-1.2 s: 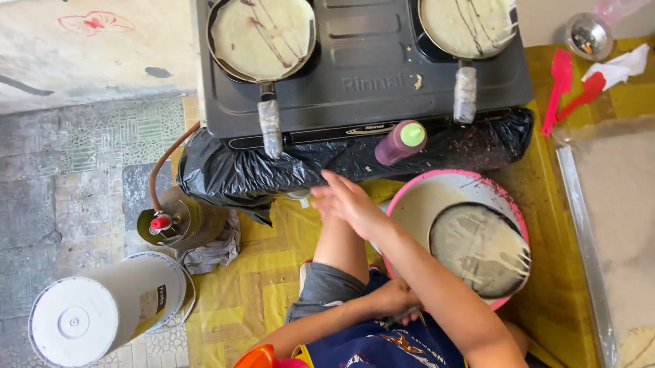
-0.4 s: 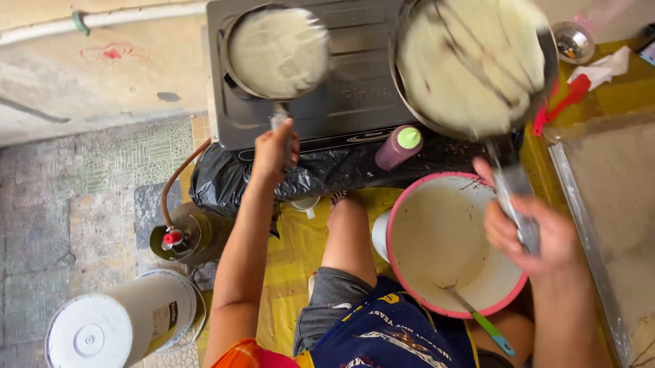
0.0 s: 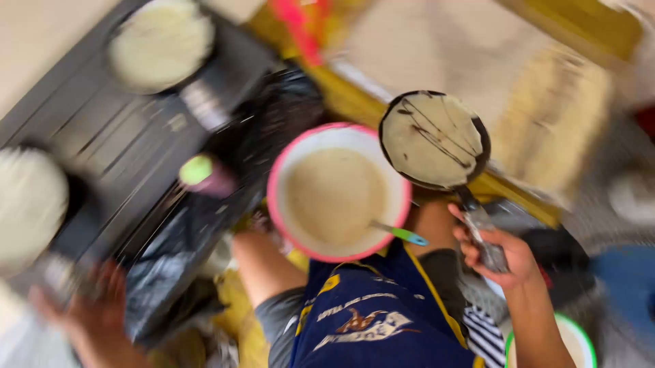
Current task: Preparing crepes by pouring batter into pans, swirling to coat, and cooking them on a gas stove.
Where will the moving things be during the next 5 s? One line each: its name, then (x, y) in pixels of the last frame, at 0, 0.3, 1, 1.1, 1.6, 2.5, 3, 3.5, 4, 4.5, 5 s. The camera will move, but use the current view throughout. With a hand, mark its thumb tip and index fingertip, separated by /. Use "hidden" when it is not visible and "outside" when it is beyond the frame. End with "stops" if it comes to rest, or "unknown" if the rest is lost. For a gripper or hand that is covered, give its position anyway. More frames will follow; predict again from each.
small black frying pan with wrapped handle: (434, 140) (629, 93) (525, 44) (449, 41) (292, 123) (189, 180) (194, 236) (334, 204) (234, 193) (177, 214) (316, 192)
squeeze bottle with green cap: (208, 177) (208, 177) (208, 177) (208, 177) (208, 177) (242, 189) (262, 197) (402, 232) (321, 167) (260, 178) (205, 188)
ladle with green handle: (391, 230) (391, 230) (391, 230) (391, 230) (391, 230) (391, 230) (391, 230) (391, 230) (391, 230) (390, 223) (388, 215)
left hand: (49, 292)/(103, 267) (207, 275)/(250, 278) (356, 227)/(360, 237) (384, 215)/(378, 206) (340, 234)/(332, 232) (263, 285)/(260, 290) (231, 313)/(240, 320) (330, 271)/(330, 286) (263, 284)/(266, 301) (239, 310)/(247, 320) (300, 257)/(285, 267)
right hand: (484, 234)/(455, 211) (564, 184)/(587, 175) (530, 136)/(557, 102) (468, 137)/(482, 122) (472, 137)/(476, 131) (361, 167)/(359, 147) (249, 222)/(258, 174) (384, 249)/(385, 209) (307, 189)/(318, 149) (272, 212)/(275, 178) (426, 219)/(426, 218)

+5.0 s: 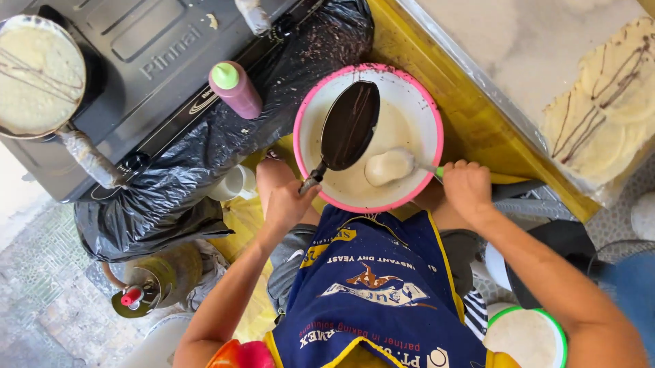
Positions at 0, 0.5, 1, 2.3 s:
small black frying pan with wrapped handle: (350, 125) (356, 122) (335, 99) (404, 122)
ladle with green handle: (418, 167) (421, 144) (410, 94) (453, 120)
left hand: (320, 187)/(302, 196) (323, 170)/(317, 183) (307, 162)/(314, 178) (356, 188)/(353, 201)
right hand: (456, 179)/(456, 178) (477, 180)/(469, 158) (466, 140)/(462, 116) (486, 167)/(496, 145)

